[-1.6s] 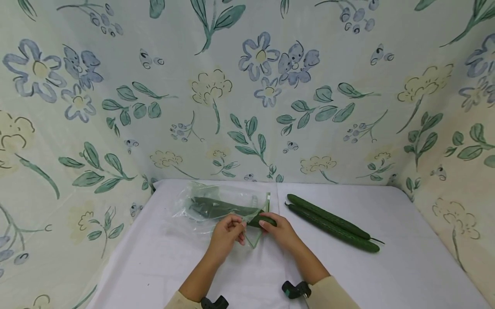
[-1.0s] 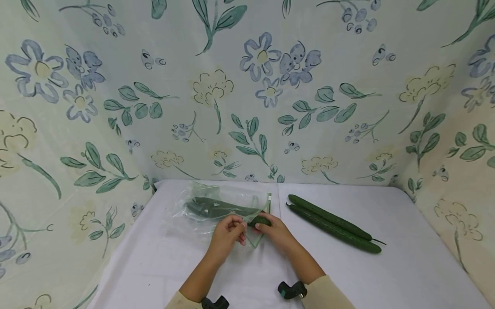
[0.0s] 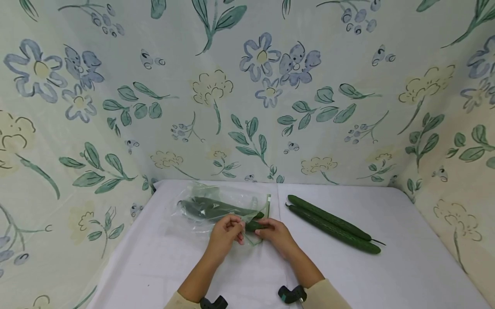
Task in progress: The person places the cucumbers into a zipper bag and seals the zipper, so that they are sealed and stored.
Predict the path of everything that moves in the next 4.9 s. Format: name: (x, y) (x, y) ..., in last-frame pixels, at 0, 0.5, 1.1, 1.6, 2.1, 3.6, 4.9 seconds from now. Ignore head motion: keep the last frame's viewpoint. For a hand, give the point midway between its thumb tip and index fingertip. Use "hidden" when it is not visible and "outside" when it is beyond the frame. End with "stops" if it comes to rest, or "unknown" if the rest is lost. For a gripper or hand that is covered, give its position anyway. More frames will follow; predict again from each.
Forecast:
right hand: (260, 228) (258, 228) (262, 225) (272, 221) (282, 218) (332, 220) (365, 233)

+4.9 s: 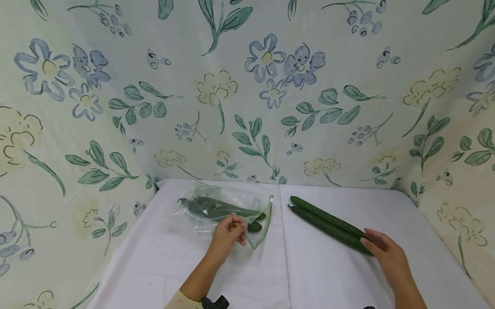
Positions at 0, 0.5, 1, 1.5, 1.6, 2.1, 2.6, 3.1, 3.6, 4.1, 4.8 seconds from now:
green cucumber: (335, 231) (335, 231) (337, 233) (337, 233) (336, 232) (336, 228) (334, 225) (331, 228) (323, 232) (314, 234) (301, 237)
right hand: (368, 235) (372, 238) (369, 245) (367, 245) (367, 244) (369, 241) (367, 240) (364, 241) (357, 240) (350, 241) (335, 242)

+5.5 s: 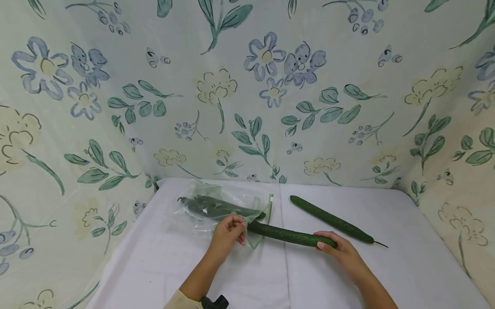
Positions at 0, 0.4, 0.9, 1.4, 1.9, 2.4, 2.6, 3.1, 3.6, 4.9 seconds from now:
green cucumber: (288, 235) (281, 236) (271, 233) (261, 233) (253, 231) (246, 229) (242, 228) (242, 231) (242, 231) (229, 225)
right hand: (321, 240) (314, 239) (304, 237) (294, 235) (284, 233) (276, 232) (273, 232) (272, 236) (273, 240) (255, 232)

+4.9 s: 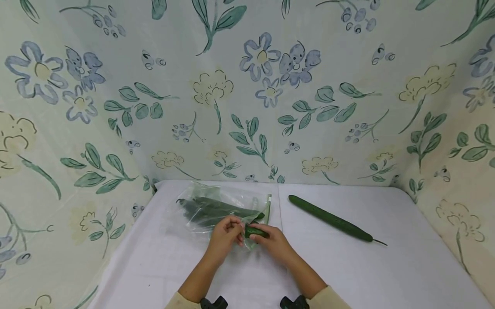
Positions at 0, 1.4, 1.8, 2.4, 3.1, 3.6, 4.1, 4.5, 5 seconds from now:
green cucumber: (227, 226) (218, 224) stops
right hand: (253, 232) (254, 237) (262, 233) (280, 219) (306, 211) (325, 210) (339, 210) (345, 213) (349, 222)

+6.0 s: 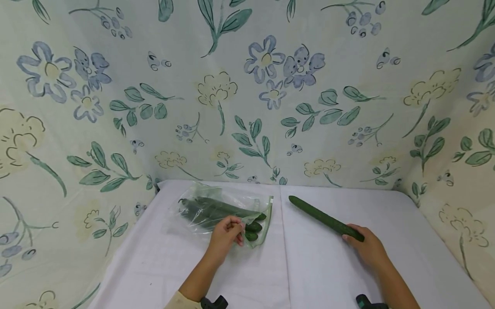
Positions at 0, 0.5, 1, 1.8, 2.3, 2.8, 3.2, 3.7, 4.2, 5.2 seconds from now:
green cucumber with thin stem: (329, 221) (324, 225) (318, 228) (307, 228) (301, 225) (293, 220) (286, 218) (273, 215) (271, 214) (271, 211)
right hand: (350, 230) (346, 234) (340, 237) (329, 236) (323, 233) (317, 228) (309, 225) (297, 222) (294, 222) (294, 217)

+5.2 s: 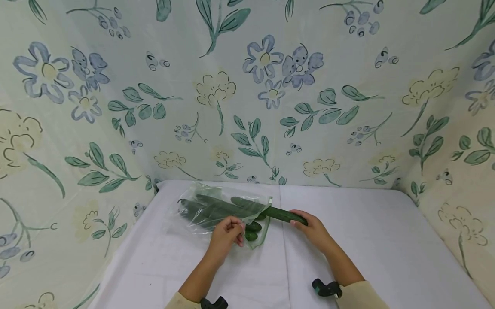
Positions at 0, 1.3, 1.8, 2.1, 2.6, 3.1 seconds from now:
green cucumber with thin stem: (270, 211) (260, 207) (252, 206) (242, 206) (234, 203) (233, 204)
right hand: (294, 216) (286, 215) (282, 215) (275, 213) (270, 210) (269, 209)

